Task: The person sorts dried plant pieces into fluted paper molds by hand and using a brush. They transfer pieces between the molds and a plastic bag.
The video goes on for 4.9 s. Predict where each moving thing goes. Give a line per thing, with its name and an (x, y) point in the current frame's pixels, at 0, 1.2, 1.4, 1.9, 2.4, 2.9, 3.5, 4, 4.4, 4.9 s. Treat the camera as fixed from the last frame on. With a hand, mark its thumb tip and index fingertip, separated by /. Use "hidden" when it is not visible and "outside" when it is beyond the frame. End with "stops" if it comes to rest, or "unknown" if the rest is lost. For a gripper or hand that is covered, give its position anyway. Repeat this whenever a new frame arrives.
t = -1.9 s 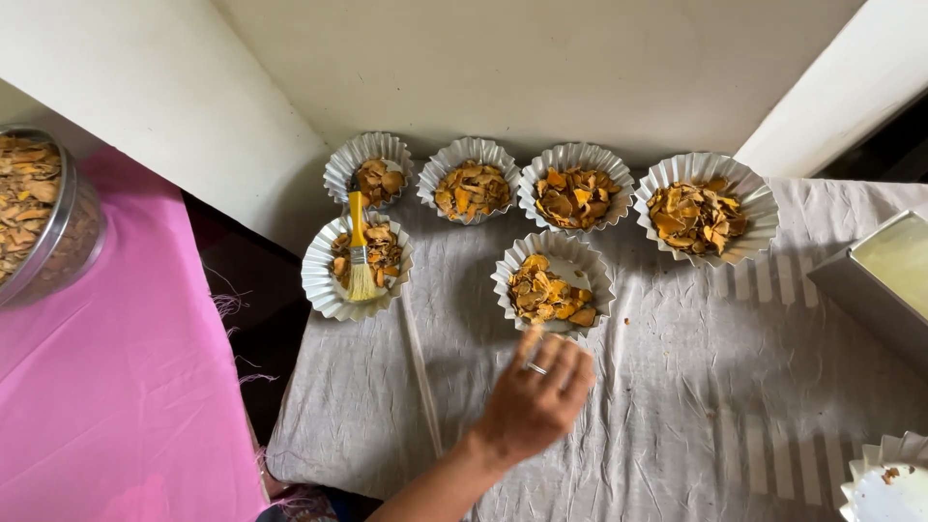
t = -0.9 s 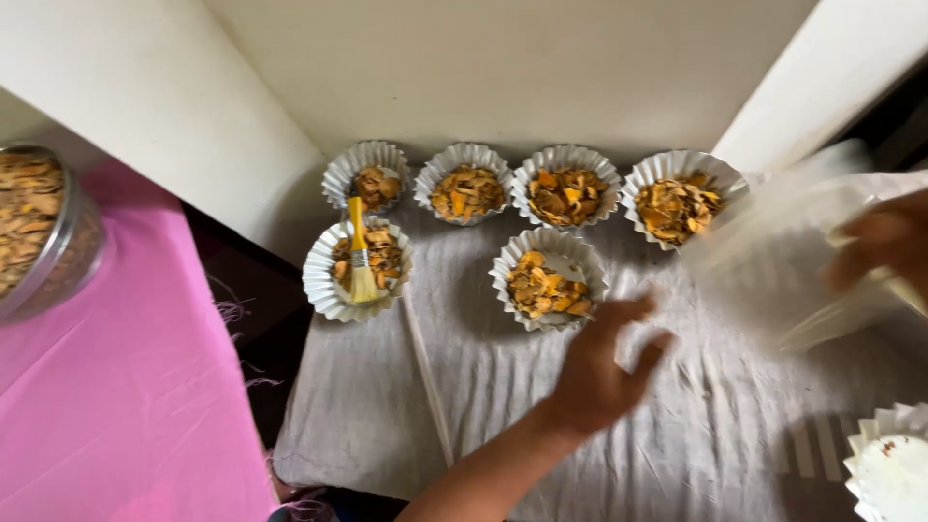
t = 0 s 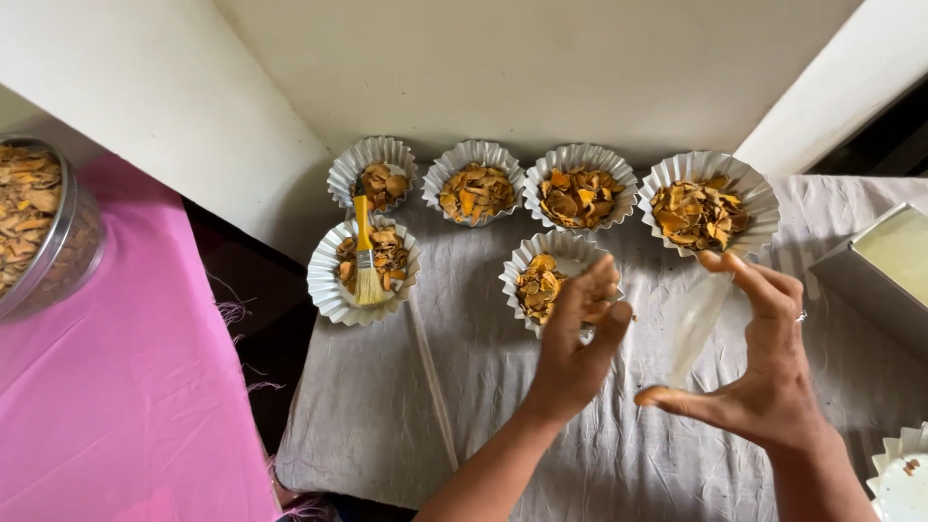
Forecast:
clear plastic bag: (700, 322) (647, 331) (638, 325) (649, 327) (663, 325) (665, 279) (653, 269) (632, 283) stops
fluted mold: (558, 284) (558, 284) (558, 284) (558, 284) (558, 284) (573, 288) (582, 293) stops
bunch of dried orange plant pieces: (545, 290) (545, 290) (545, 290) (545, 290) (545, 290) (545, 290) (595, 296) (585, 261) (589, 255) (599, 270)
left hand: (630, 315)/(620, 269) (645, 333)/(663, 324) (642, 334)/(662, 301) (625, 339)/(645, 308) (641, 316)/(654, 283) (589, 355)/(602, 334) (548, 303)/(562, 314) (594, 281)/(596, 266) (611, 273)/(595, 262) (603, 267)/(602, 254)
right hand: (644, 409)/(730, 264) (613, 373)/(641, 292) (619, 379)/(652, 268) (644, 365)/(671, 281) (649, 358)/(677, 287) (643, 316)/(663, 226) (646, 310)/(632, 229) (619, 330)/(617, 242) (601, 328)/(612, 235) (605, 320)/(614, 234)

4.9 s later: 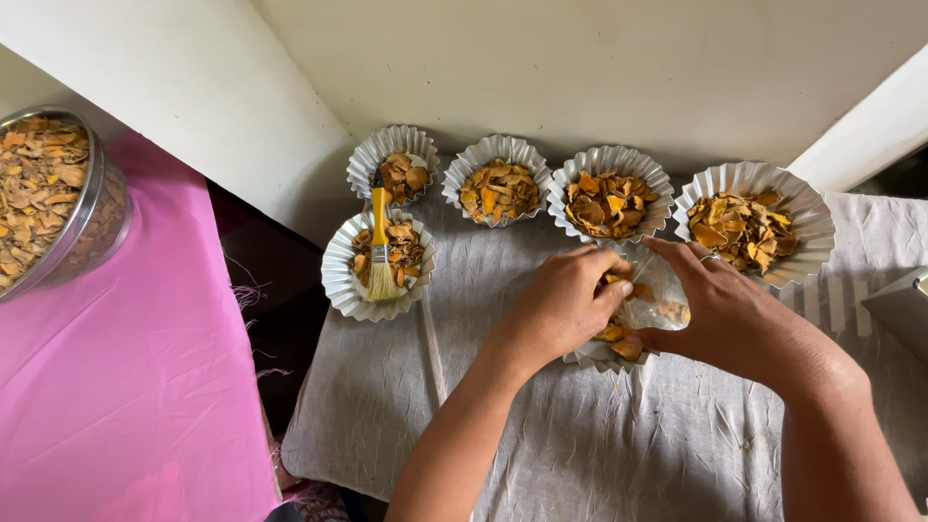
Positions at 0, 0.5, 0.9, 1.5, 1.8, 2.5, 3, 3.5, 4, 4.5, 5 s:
clear plastic bag: (657, 297) (673, 296) (679, 299) (661, 304) (660, 302) (653, 300) (651, 296) (660, 305) (660, 303) (642, 301) (643, 300)
bunch of dried orange plant pieces: (624, 294) (609, 323) (625, 323) (615, 300) (623, 281) (628, 297) (602, 328) (621, 320) (607, 304) (613, 295) (639, 309)
left hand: (628, 287)/(628, 272) (593, 281)/(610, 268) (602, 325)/(611, 308) (628, 308)/(613, 294) (639, 290)/(629, 261) (632, 286)/(637, 272) (591, 298)/(605, 287) (577, 328)/(602, 309) (596, 305)/(595, 299) (629, 279)/(624, 270) (609, 286)/(610, 281)
right hand: (625, 343)/(644, 248) (643, 342)/(654, 246) (659, 342)/(673, 256) (638, 353)/(644, 253) (631, 349)/(643, 250) (622, 343)/(643, 249) (629, 349)/(645, 250) (640, 354)/(659, 258) (641, 352)/(658, 258) (616, 345)/(635, 254) (620, 343)/(641, 252)

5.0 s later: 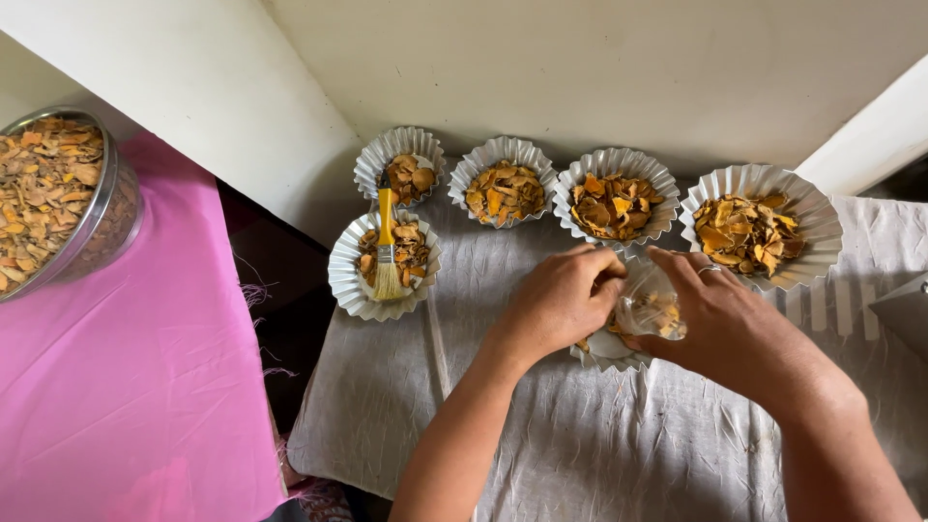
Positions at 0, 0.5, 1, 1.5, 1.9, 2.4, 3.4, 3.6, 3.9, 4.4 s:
clear plastic bag: (651, 302) (680, 303) (669, 303) (660, 301) (655, 301) (656, 297) (680, 298) (684, 301) (715, 298) (706, 302)
bunch of dried orange plant pieces: (647, 310) (631, 315) (620, 300) (615, 284) (632, 296) (639, 287) (674, 304) (681, 310) (720, 310) (713, 317)
left hand: (617, 287)/(618, 282) (592, 326)/(615, 306) (609, 315)/(603, 316) (621, 306)/(615, 303) (639, 286)/(634, 276) (646, 294)/(643, 264) (674, 335)/(672, 322) (677, 324)/(677, 315) (612, 306)/(634, 293) (619, 322)/(627, 305)
right hand: (627, 345)/(649, 254) (659, 352)/(681, 260) (651, 347)/(668, 257) (639, 341)/(651, 257) (635, 343)/(650, 255) (630, 346)/(642, 260) (653, 355)/(659, 249) (664, 354)/(670, 236) (701, 343)/(715, 265) (691, 348)/(710, 267)

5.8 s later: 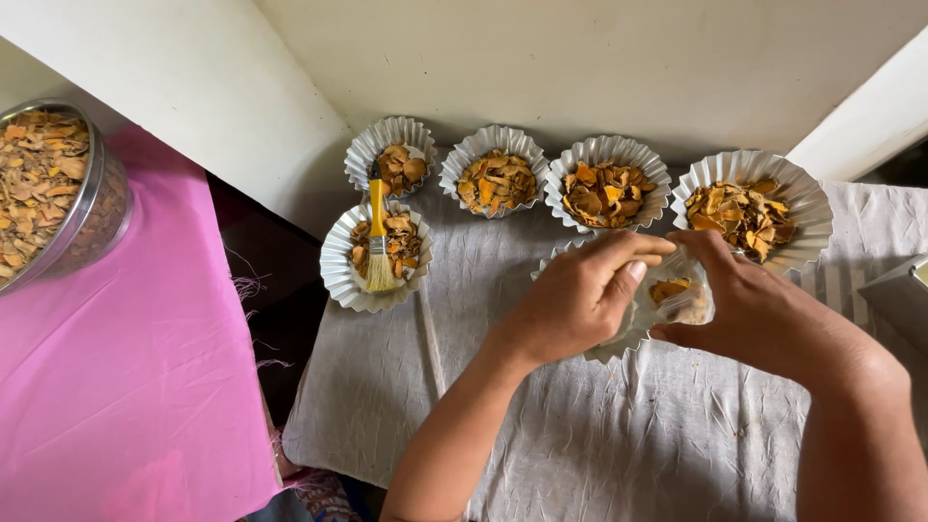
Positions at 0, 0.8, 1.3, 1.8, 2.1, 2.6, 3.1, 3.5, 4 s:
clear plastic bag: (677, 291) (705, 293) (681, 295) (655, 293) (663, 295) (690, 289) (686, 292) stops
bunch of dried orange plant pieces: (674, 294) (707, 302) (681, 302) (640, 299) (660, 295) (690, 297) (686, 300) stops
left hand: (644, 274)/(667, 253) (595, 322)/(611, 284) (598, 314)/(611, 297) (643, 286)/(641, 272) (657, 268)/(651, 256) (601, 306)/(613, 292) (560, 333)/(570, 306) (580, 300)/(612, 276) (613, 311)/(620, 294)
right hand: (654, 340)/(671, 246) (702, 336)/(719, 275) (678, 342)/(684, 269) (648, 343)/(660, 265) (652, 343)/(665, 269) (673, 335)/(693, 252) (675, 340)/(690, 258) (676, 340)/(690, 259) (676, 342)/(685, 254)

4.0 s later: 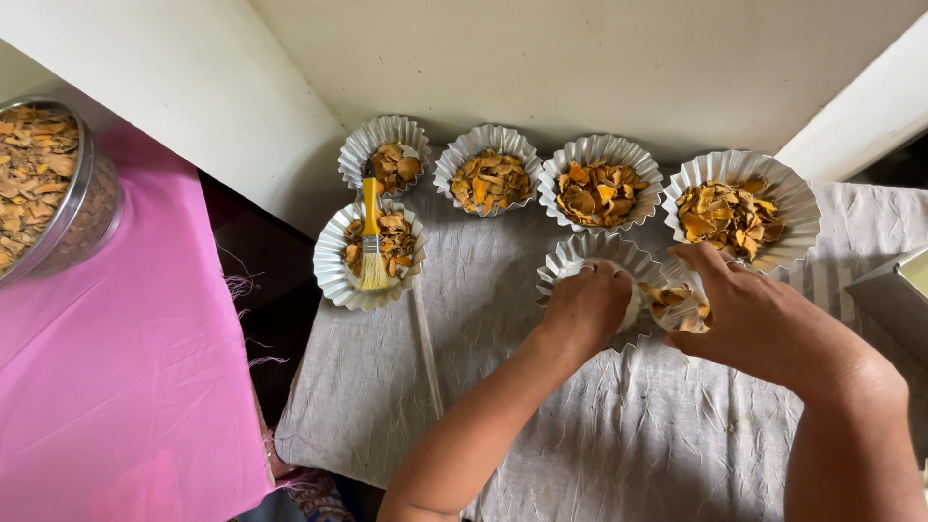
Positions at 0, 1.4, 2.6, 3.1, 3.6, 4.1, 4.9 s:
clear plastic bag: (677, 297) (682, 288) (665, 297) (684, 292) (672, 296) (664, 294) (665, 267)
bunch of dried orange plant pieces: (676, 303) (682, 293) (665, 305) (682, 297) (669, 300) (660, 294) (653, 258)
left hand: (605, 312)/(612, 295) (549, 301)/(586, 277) (625, 267)/(623, 270) (578, 287)/(594, 288) (584, 298)/(604, 287) (640, 270)/(638, 267) (632, 295)/(628, 239)
right hand: (667, 342)/(675, 255) (661, 333)/(683, 241) (651, 341)/(667, 251) (663, 333)/(683, 239) (655, 339)/(678, 251) (651, 338)/(669, 258) (713, 265)/(696, 240)

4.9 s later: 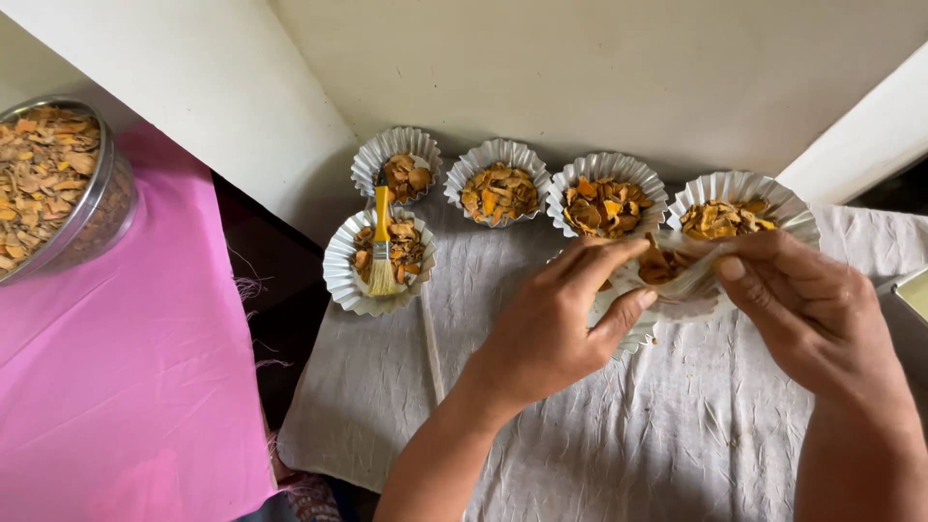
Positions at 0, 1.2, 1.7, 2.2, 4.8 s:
clear plastic bag: (679, 276) (676, 309) (681, 290) (692, 294) outside
bunch of dried orange plant pieces: (667, 267) (681, 339) (683, 317) (705, 310) hidden
left hand: (648, 300)/(644, 247) (649, 319)/(634, 295) (652, 312)/(657, 269) (667, 319)/(677, 296) (615, 306)/(591, 283)
right hand: (724, 275)/(708, 251) (687, 316)/(684, 300) (697, 298)/(694, 289) (722, 274)/(702, 284) unknown

